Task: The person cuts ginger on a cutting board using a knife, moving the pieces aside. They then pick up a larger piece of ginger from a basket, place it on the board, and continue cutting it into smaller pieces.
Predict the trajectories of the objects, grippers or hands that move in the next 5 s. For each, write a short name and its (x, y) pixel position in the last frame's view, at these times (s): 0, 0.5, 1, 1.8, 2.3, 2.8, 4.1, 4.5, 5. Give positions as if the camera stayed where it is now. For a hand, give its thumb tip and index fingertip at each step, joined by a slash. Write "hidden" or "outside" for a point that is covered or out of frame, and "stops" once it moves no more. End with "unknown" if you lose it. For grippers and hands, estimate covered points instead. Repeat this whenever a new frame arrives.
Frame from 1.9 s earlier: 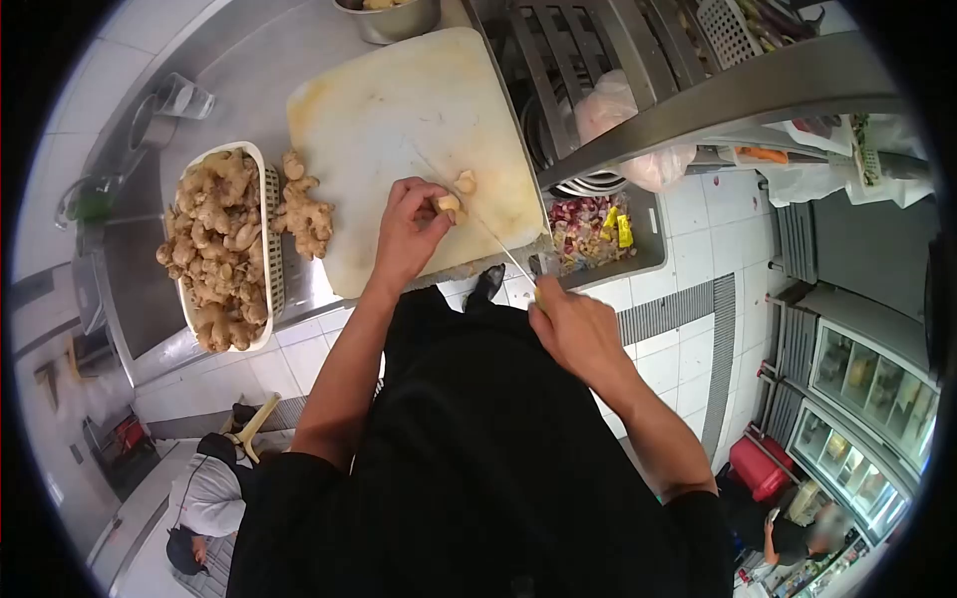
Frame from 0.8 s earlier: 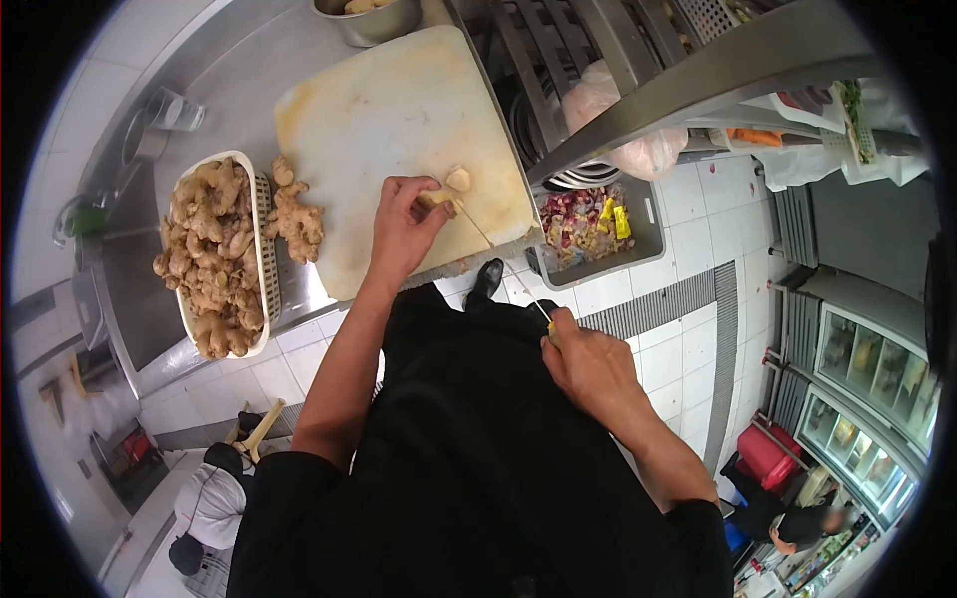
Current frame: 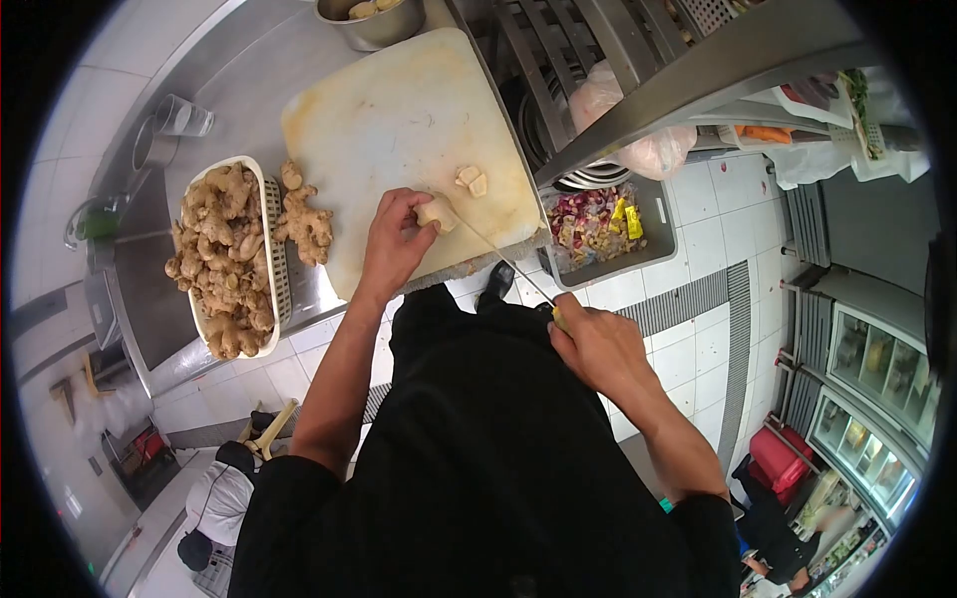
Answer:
long knife with yellow handle: (520, 274) (459, 210) (519, 275) (583, 274) (536, 260) (533, 281) (490, 221) (527, 275) (494, 224)
pale peeled ginger piece: (435, 214) (438, 213) (434, 214) (448, 208) (449, 196) stops
left hand: (433, 224)/(427, 199) (436, 222)/(428, 198) (439, 225)/(435, 201) (449, 223)/(450, 192) (444, 210)/(453, 188) (438, 202)/(447, 185) (447, 205)/(444, 186) stops
right hand: (557, 329)/(569, 316) (499, 248)/(504, 236) (555, 337)/(571, 323) (582, 330)/(597, 321) (558, 320)/(573, 311) (563, 348)/(576, 335) (514, 273)/(524, 264) (560, 342)/(575, 328) (523, 275)/(536, 264)

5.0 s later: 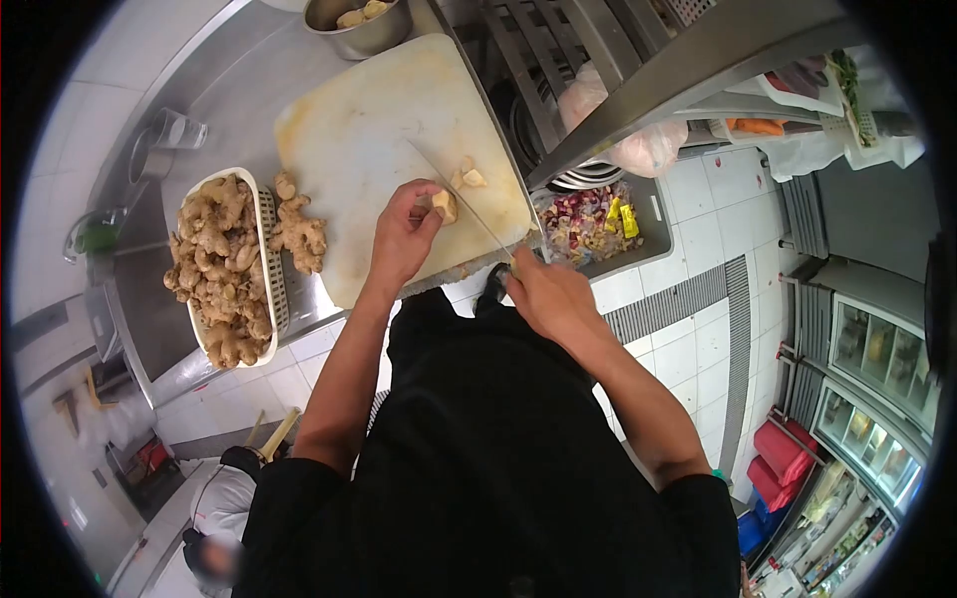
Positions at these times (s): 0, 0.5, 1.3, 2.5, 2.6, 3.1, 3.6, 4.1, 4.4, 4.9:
long knife with yellow handle: (484, 227) (508, 262) (502, 253) (469, 222) (476, 227) (517, 283) (458, 233) (473, 229) (508, 276) (481, 224)
pale peeled ginger piece: (443, 206) (446, 204) (446, 205) (436, 221) (436, 222) (434, 223) (415, 209) (422, 213) (421, 206) (418, 217)
left hand: (439, 210)/(436, 191) (445, 211)/(442, 192) (451, 213)/(445, 193) (433, 230)/(429, 211) (429, 233)/(426, 213) (431, 230)/(426, 214) (413, 215)/(406, 198) (419, 222)/(415, 202) (424, 215)/(418, 195) (415, 232)/(407, 213)
right hand: (514, 277)/(527, 266) (537, 323)/(551, 311) (530, 313)/(543, 301) (498, 266)/(508, 250) (510, 276)/(522, 261) (557, 341)/(567, 329) (501, 271)/(501, 263) (502, 277)/(514, 264) (539, 328)/(551, 315) (509, 277)/(519, 262)

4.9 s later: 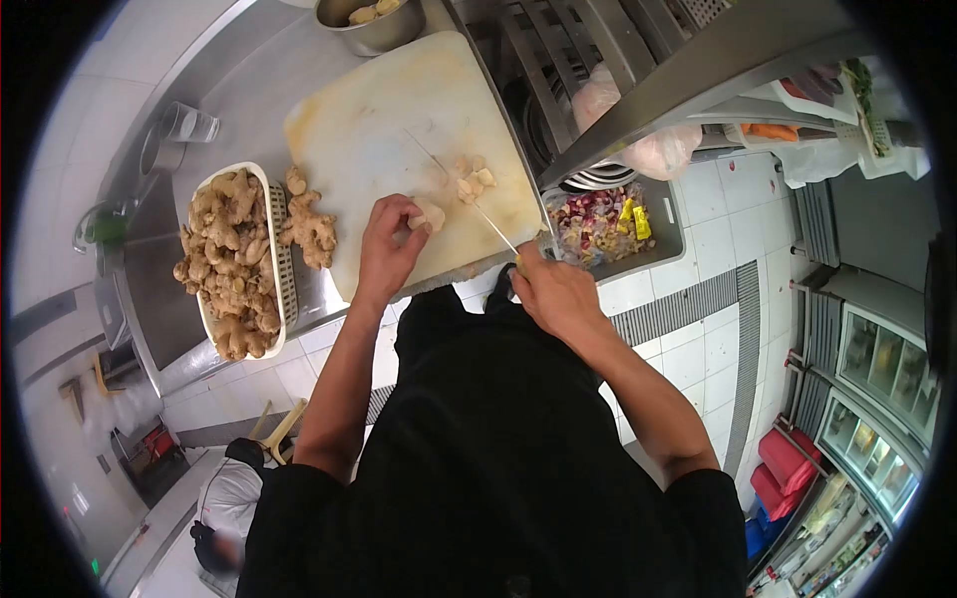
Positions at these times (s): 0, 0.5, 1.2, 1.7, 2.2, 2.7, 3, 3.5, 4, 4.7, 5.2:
long knife with yellow handle: (490, 224) (516, 262) (467, 229) (580, 267) (536, 239) (519, 226) (515, 221) (497, 206) (499, 210) (499, 199) (498, 199)
pale peeled ginger piece: (428, 215) (427, 219) (428, 223) (427, 221) (435, 190) outside hidden hidden hidden hidden hidden
left hand: (424, 230)/(417, 212) (427, 229)/(417, 205) (427, 235)/(414, 213) (413, 246)/(413, 213) (438, 205)/(425, 183) (287, 15)/(266, 3) (358, 223)/(355, 239) (348, 225)/(337, 205) (295, 176)/(281, 143) (307, 201)/(298, 173) (227, 336)/(223, 341)
right hand: (517, 278)/(528, 264) (553, 318)/(567, 302) (484, 277)/(496, 260) (578, 321)/(592, 316) (547, 300)/(560, 281) (534, 286)/(551, 267) (538, 280)/(554, 262) (506, 267)/(525, 247) (499, 258)/(513, 251) (506, 251)/(520, 242) (512, 245)/(523, 238)

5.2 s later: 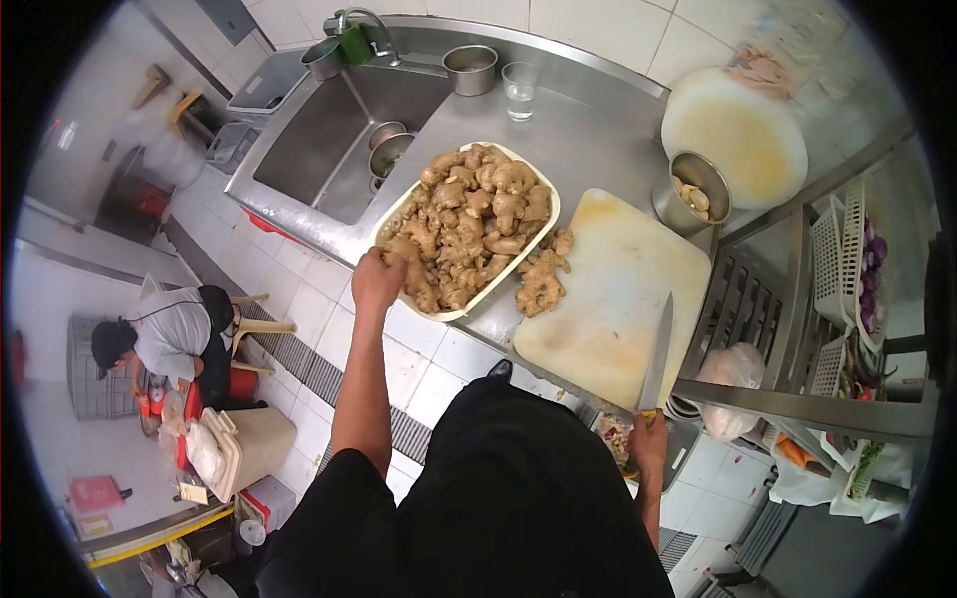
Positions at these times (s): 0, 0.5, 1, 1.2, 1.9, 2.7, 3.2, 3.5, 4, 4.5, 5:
long knife with yellow handle: (653, 381) (653, 367) (654, 418) (650, 420) (652, 416) (642, 421) (638, 418) (632, 409) (633, 406) (626, 392) (648, 411)
large branched ginger root: (404, 265) (534, 281) (615, 328) (615, 328) (615, 330) (642, 305) stops
left hand: (402, 259)/(384, 253) (517, 254)/(518, 228) (610, 323)/(617, 293) (601, 337)/(611, 305) (691, 361)/(697, 350) (595, 308)/(598, 294) (578, 338)/(589, 305) (576, 335)/(587, 303) (655, 309)/(668, 295) (582, 332)/(589, 319) (598, 320)/(618, 304)
right hand: (638, 413)/(642, 413) (643, 405)/(651, 398) (652, 463)/(662, 454) (650, 464)/(661, 452) (656, 453)/(667, 449) (646, 462)/(653, 458) (641, 463)/(652, 453) (638, 450)/(649, 445) (640, 446)/(653, 440) (634, 428)/(644, 425) (656, 451)/(667, 443)

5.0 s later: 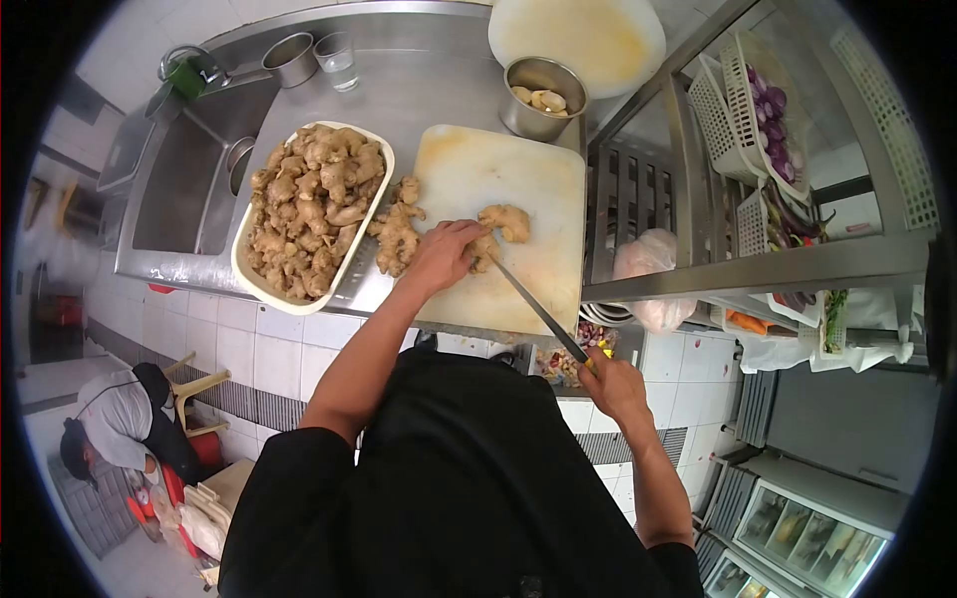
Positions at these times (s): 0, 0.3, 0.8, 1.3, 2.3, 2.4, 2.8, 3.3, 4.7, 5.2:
long knife with yellow handle: (556, 329) (549, 319) (551, 326) (572, 324) (575, 322) (576, 333) (579, 340) (572, 345) (554, 323) (561, 354)
large branched ginger root: (507, 223) (507, 223) (507, 223) (507, 223) (507, 223) (507, 223) (482, 181) (451, 167) stops
small unpeeled ginger knob: (483, 248) (487, 246) (479, 235) (479, 235) (493, 241) (497, 264) (493, 275) (510, 290) stops
left hand: (468, 253)/(484, 230) (477, 228)/(493, 210) (523, 242)/(530, 231) (480, 280)/(474, 270) (503, 256)/(489, 223) (504, 272)/(495, 238) (492, 209)/(499, 191) (513, 303)/(519, 277) (511, 298)/(513, 274) (518, 294)/(520, 273)
right hand: (581, 367)/(591, 355) (581, 359)/(591, 348) (574, 360)/(583, 348) (586, 372)/(590, 368) (577, 368)/(587, 361) (579, 378)/(587, 372) (580, 383)/(591, 372) (576, 393)/(587, 384) (561, 365)/(571, 361) (571, 403)/(583, 398)

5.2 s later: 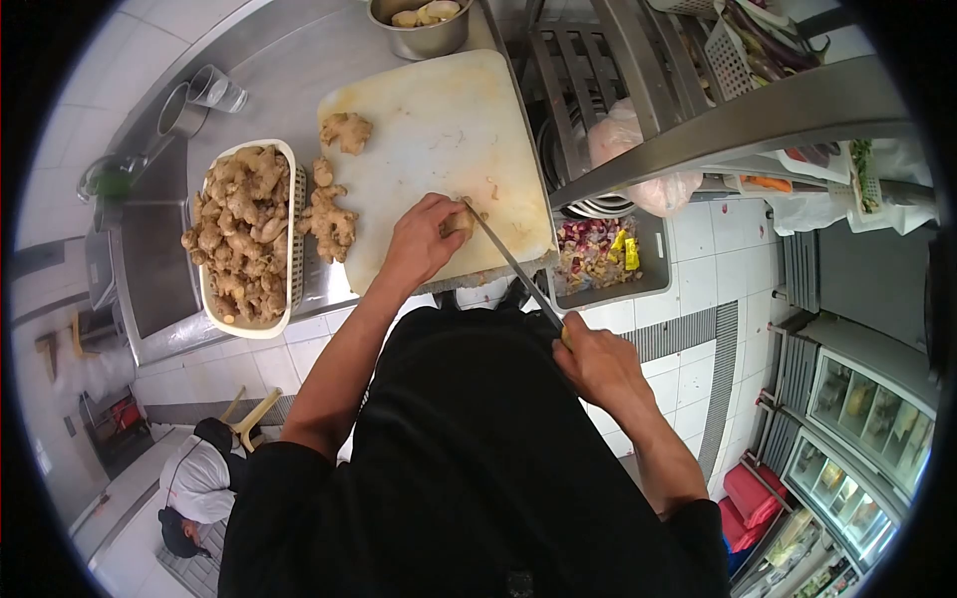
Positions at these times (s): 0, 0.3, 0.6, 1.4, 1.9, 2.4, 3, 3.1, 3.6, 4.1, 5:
long knife with yellow handle: (531, 286) (472, 215) (466, 214) (517, 250) (540, 285) (489, 223) (537, 294) (535, 293) (496, 241) (522, 276) (529, 283)
left hand: (462, 233)/(459, 207) (456, 224)/(454, 202) (453, 224)/(451, 202) (460, 244)/(459, 215) (461, 238)/(468, 215) (457, 246)/(461, 226) (457, 241)/(457, 226) (459, 240)/(457, 225) (453, 247)/(448, 226) (454, 246)/(454, 223) (451, 249)/(450, 218)
right hand: (557, 342)/(572, 330) (496, 255)/(507, 247) (493, 254)/(498, 239) (538, 298)/(551, 285) (568, 339)/(583, 323) (509, 267)/(521, 255) (571, 347)/(584, 334) (568, 341)/(581, 329) (524, 283)/(535, 271) (549, 320)/(560, 305) (561, 332)/(575, 319)

